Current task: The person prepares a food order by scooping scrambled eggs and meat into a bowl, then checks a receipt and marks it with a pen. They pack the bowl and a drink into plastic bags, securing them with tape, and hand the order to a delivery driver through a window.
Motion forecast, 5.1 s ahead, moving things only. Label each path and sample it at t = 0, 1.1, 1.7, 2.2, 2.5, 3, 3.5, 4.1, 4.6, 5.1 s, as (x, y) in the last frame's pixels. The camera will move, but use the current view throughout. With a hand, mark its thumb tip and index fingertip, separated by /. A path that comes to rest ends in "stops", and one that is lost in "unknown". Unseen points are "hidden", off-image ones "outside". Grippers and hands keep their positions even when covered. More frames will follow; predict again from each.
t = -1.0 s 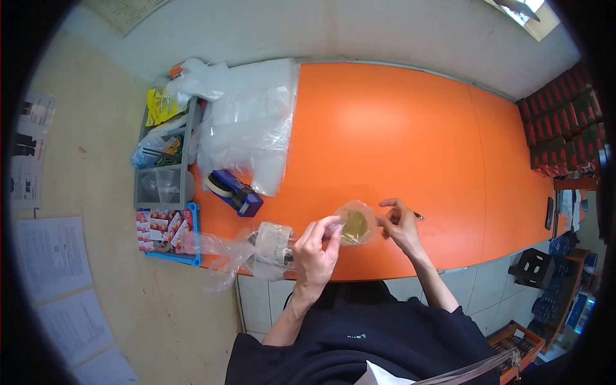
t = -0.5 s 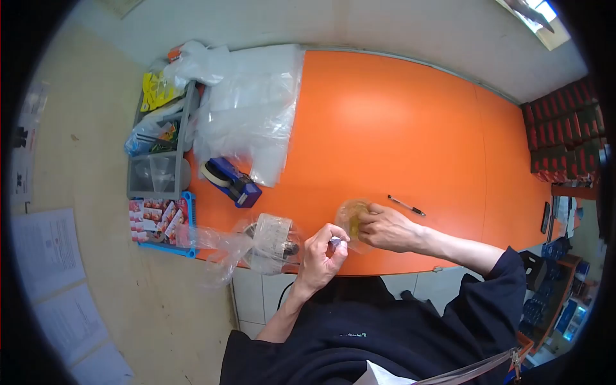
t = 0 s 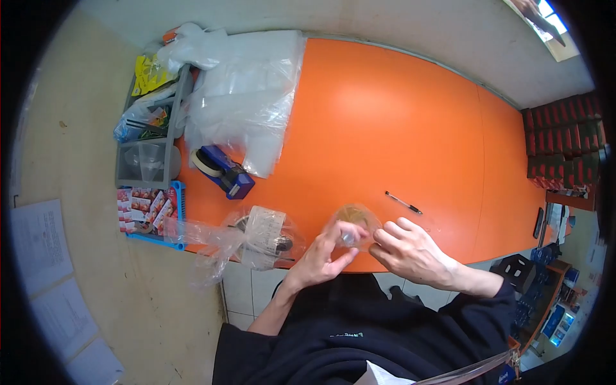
cup of yellow-green drink in clear plastic bag: (353, 224) (362, 223) (362, 223) (359, 226) (334, 277) (243, 339) (357, 321) hidden hidden hidden
food bowl in knotted clear plastic bag with receipt: (263, 238) (263, 238) (263, 238) (263, 238) (263, 238) (246, 241) (535, 57) (533, 15) hidden hidden
left hand: (355, 259)/(360, 234) (372, 237)/(363, 228) (361, 239)/(361, 221) (327, 234)/(332, 227) (307, 289)/(304, 262) (237, 342)/(220, 323) (320, 275)/(317, 250) unknown
right hand: (385, 255)/(380, 247) (367, 243)/(379, 237) (362, 236)/(375, 231) (384, 223)/(392, 230) (345, 313)/(354, 296) (247, 263)/(238, 237) unknown

